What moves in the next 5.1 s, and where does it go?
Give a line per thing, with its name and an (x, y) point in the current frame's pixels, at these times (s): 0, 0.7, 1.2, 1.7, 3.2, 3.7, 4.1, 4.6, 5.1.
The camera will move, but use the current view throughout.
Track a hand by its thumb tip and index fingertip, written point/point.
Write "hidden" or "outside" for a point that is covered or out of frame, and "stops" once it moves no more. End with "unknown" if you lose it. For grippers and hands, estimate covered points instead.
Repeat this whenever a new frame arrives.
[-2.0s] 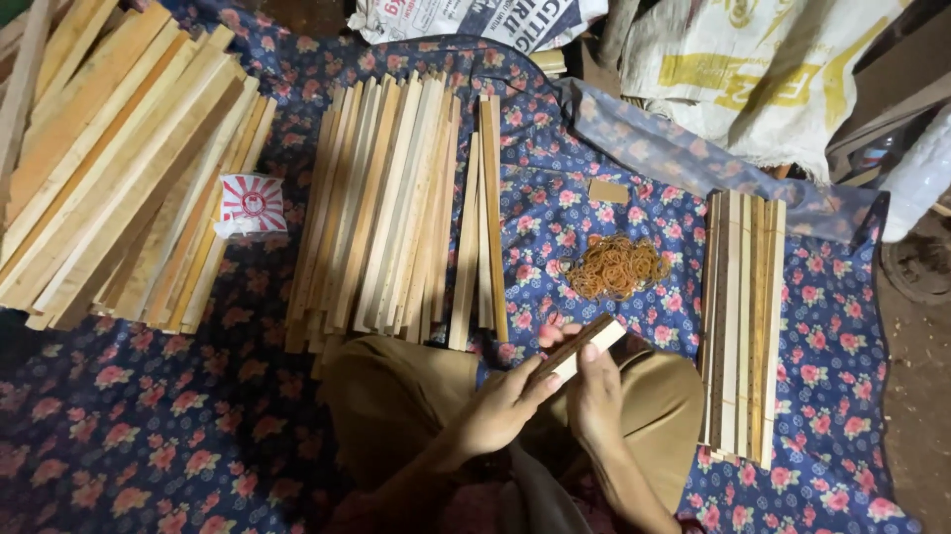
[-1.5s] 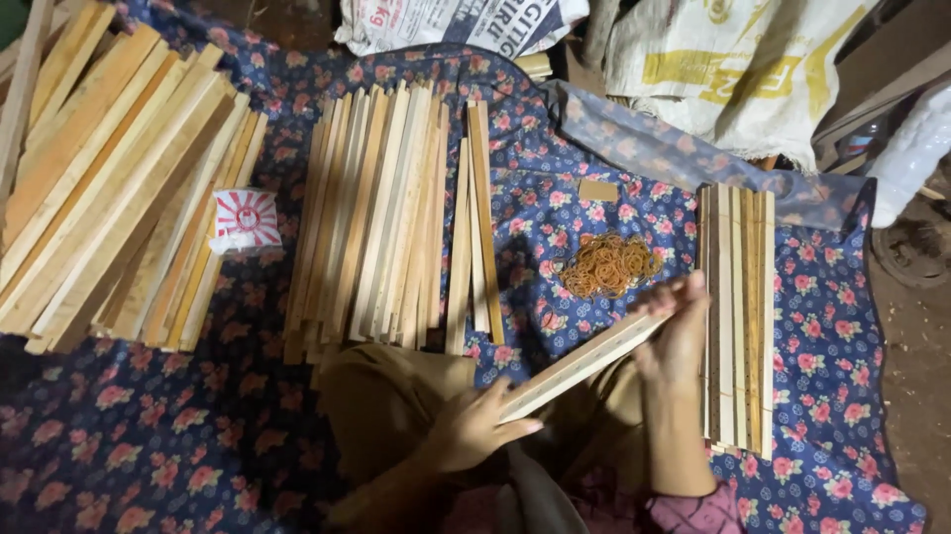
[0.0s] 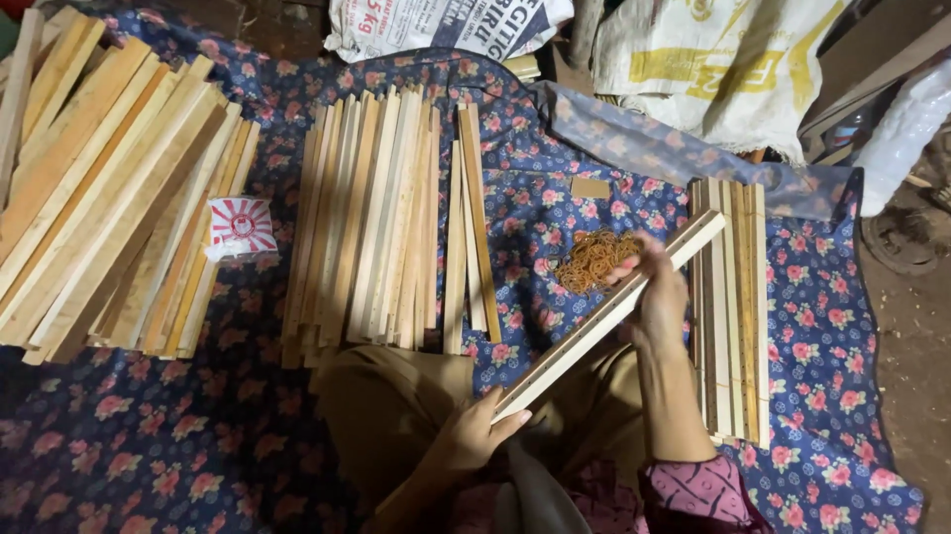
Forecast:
bundle of pale and dark brown wooden slats: (606, 319) (581, 321) (586, 307) (592, 335) (746, 293) (755, 288) (733, 273) stops
left hand: (521, 419)/(514, 408) (496, 405)/(520, 421) (480, 424)/(495, 428) (495, 452)/(496, 456) (802, 393)/(784, 368) (748, 383)/(754, 378) (698, 363)/(692, 362) (487, 341)/(487, 339) (411, 324)/(418, 326)
right hand: (659, 237)/(639, 230) (660, 209)/(647, 219) (677, 183)/(671, 190) (654, 236)/(641, 246) (751, 363)/(768, 343) unknown

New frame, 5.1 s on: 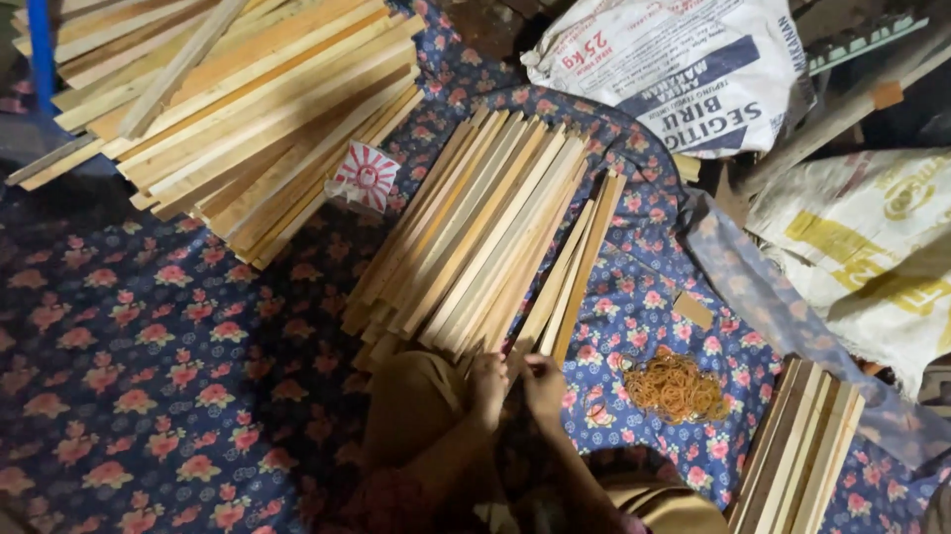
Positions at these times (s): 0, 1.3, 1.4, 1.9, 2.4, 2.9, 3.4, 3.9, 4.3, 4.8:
bundle of golden and pinkish wooden slats: (585, 274) (566, 279) (566, 279) (561, 287) (557, 290) (569, 291) (565, 289) (562, 294) (569, 290) (543, 331)
left hand: (500, 354)/(504, 359) (520, 365)/(526, 357) (528, 356)/(535, 356) (527, 328)/(527, 334) (532, 326)/(536, 334) (532, 325)/(530, 327) (542, 347)/(546, 349) (540, 361)/(546, 361) (552, 351)/(551, 358) (553, 293)/(565, 297)
right hand: (525, 367)/(529, 361) (535, 344)/(535, 341) (534, 349)/(535, 341) (517, 371)/(526, 373) (527, 367)/(538, 367) (557, 363)/(577, 353) (554, 367)/(564, 361) (549, 366)/(553, 365) (548, 382)/(545, 376) (532, 480)/(553, 448)

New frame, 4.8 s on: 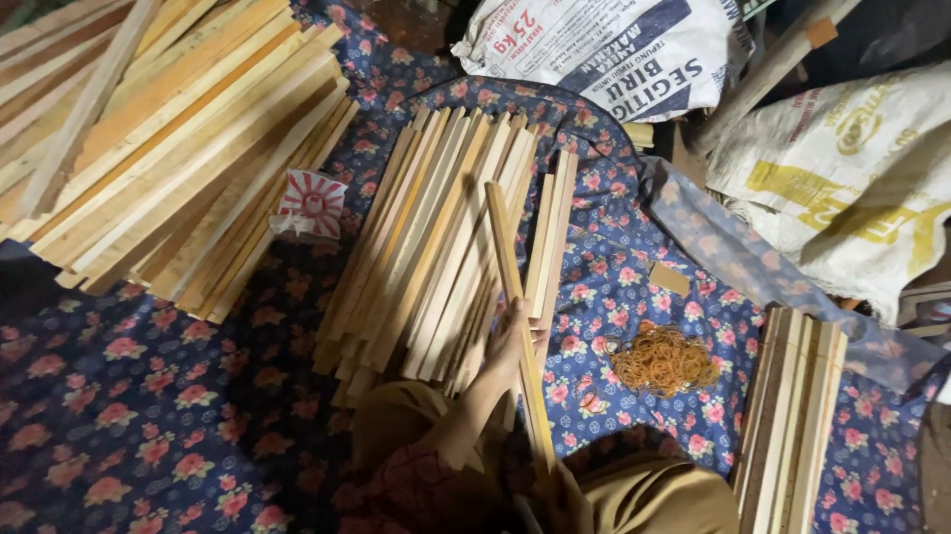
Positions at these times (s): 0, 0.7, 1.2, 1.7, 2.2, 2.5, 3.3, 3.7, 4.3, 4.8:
bundle of golden and pinkish wooden slats: (522, 334) (542, 312) (545, 315) (541, 305) (543, 306) (548, 312) (545, 310) (540, 304) (547, 298) (541, 434)
left hand: (520, 303)/(534, 303) (560, 316)/(560, 333) (560, 313)/(560, 342) (557, 302)/(560, 333) (537, 214)/(550, 226) (542, 210)/(545, 244) (545, 225)/(547, 241) (543, 243)/(545, 255) (571, 254)/(577, 270) (516, 447)/(498, 426)
right hand: (531, 495)/(547, 457) (543, 487)/(558, 455) (526, 499)/(557, 455) (539, 488)/(559, 452) (586, 452)/(576, 398) (581, 449)/(576, 394) outside/(603, 451) (573, 512)/(594, 458) (565, 493)/(566, 454) (702, 454)/(732, 411)

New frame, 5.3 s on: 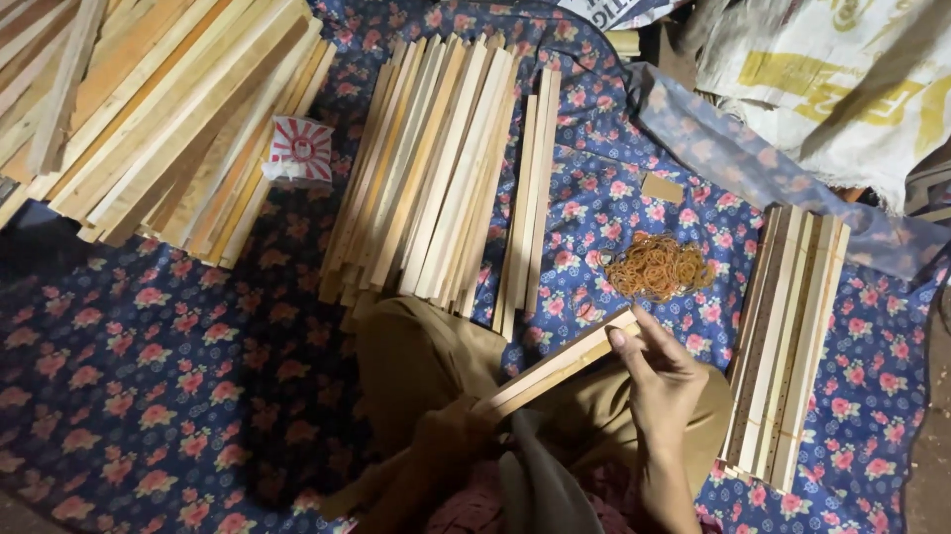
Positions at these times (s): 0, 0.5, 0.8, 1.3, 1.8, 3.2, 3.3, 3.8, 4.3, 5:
bundle of golden and pinkish wooden slats: (487, 411) (485, 410) (486, 411) (488, 422) (523, 399) (514, 365) (513, 367) (521, 369) (506, 412) (532, 413)
orange rubber band: hidden hidden hidden hidden hidden hidden hidden (583, 359) (636, 346) (636, 385)
left hand: (495, 432)/(492, 410) (487, 426)/(484, 418) (484, 420)/(474, 414) (502, 444)/(514, 425) (572, 374)/(570, 375) (538, 345)/(533, 373) (540, 355)/(532, 369) (547, 351)/(546, 366) (558, 394)/(559, 373) (571, 403)/(557, 367)
right hand: (620, 339)/(643, 310) (619, 341)/(635, 309) (622, 340)/(632, 314) (642, 351)/(619, 319) (610, 300)/(607, 319) (586, 320)/(595, 319) (586, 319)/(593, 320) (593, 355)/(592, 343) (625, 361)/(627, 325) (686, 386)/(693, 352)

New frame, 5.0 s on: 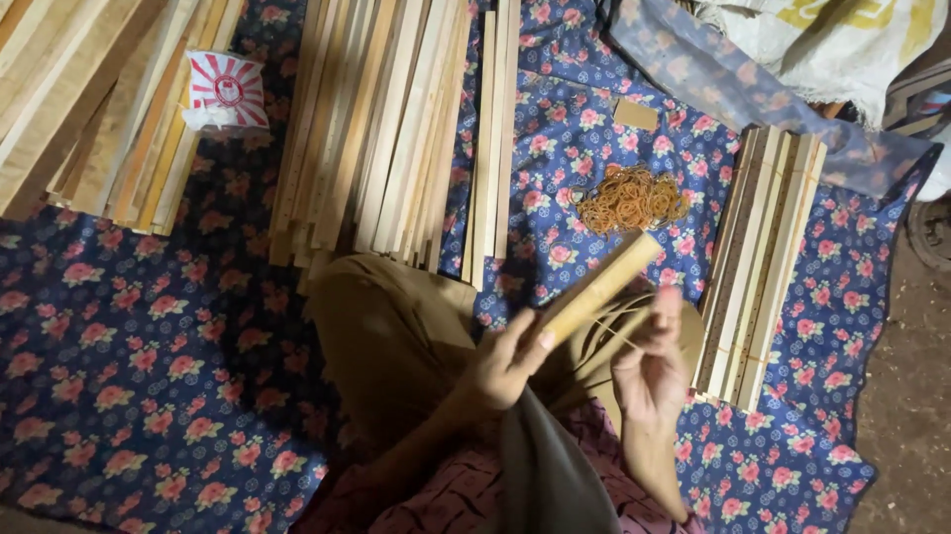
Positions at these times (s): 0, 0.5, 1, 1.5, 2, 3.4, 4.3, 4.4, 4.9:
bundle of golden and pinkish wooden slats: (505, 366) (457, 401) (497, 404) (463, 390) (486, 383) (483, 384) (470, 366) (470, 366) (458, 358)
orange rubber band: (612, 331) (611, 373) (638, 327) (623, 330) (623, 310) hidden (621, 319) (619, 322) (616, 330)
left hand: (546, 354)/(531, 318) (543, 397)/(540, 378) (520, 380)/(531, 391) (544, 371)/(526, 366) (587, 347)/(561, 337) (584, 341)/(574, 327) (583, 347)/(559, 343) (583, 348)/(558, 345) (571, 357)/(549, 350)
right hand: (664, 330)/(672, 294) (635, 360)/(632, 316) (634, 360)/(652, 282) (673, 338)/(661, 282) (644, 297)/(618, 285) (639, 312)/(599, 292) (630, 325)/(633, 334) (623, 331)/(632, 332) (616, 350)/(634, 316)

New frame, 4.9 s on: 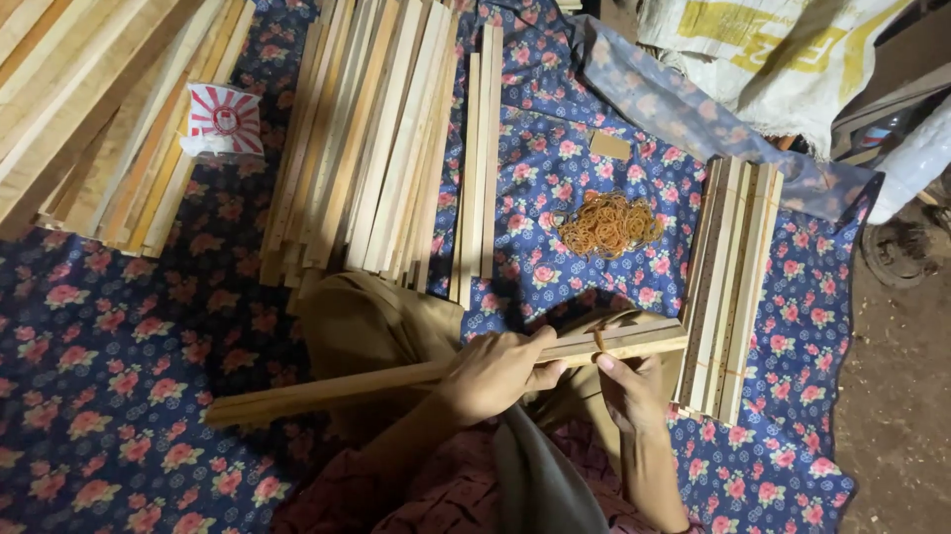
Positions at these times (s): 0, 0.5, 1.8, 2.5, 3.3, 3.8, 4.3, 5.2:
bundle of golden and pinkish wooden slats: (449, 374) (408, 345) (582, 222) (602, 269) (510, 365) (503, 339) (509, 328) (495, 329)
orange rubber band: (600, 344) (586, 369) hidden hidden hidden hidden hidden hidden
left hand: (558, 366)/(537, 361) (537, 374)/(522, 354) (607, 203)/(601, 207) (561, 323)/(547, 311) (536, 371)/(535, 351) (528, 309)/(528, 334) (534, 298)/(532, 327) (522, 287)/(539, 305)
right hand: (602, 366)/(617, 333) (576, 404)/(591, 324) (530, 352)/(519, 369) (662, 312)/(608, 272) (581, 308)/(574, 291) (589, 262)/(583, 269) (590, 264)/(596, 263) (563, 307)/(568, 291)

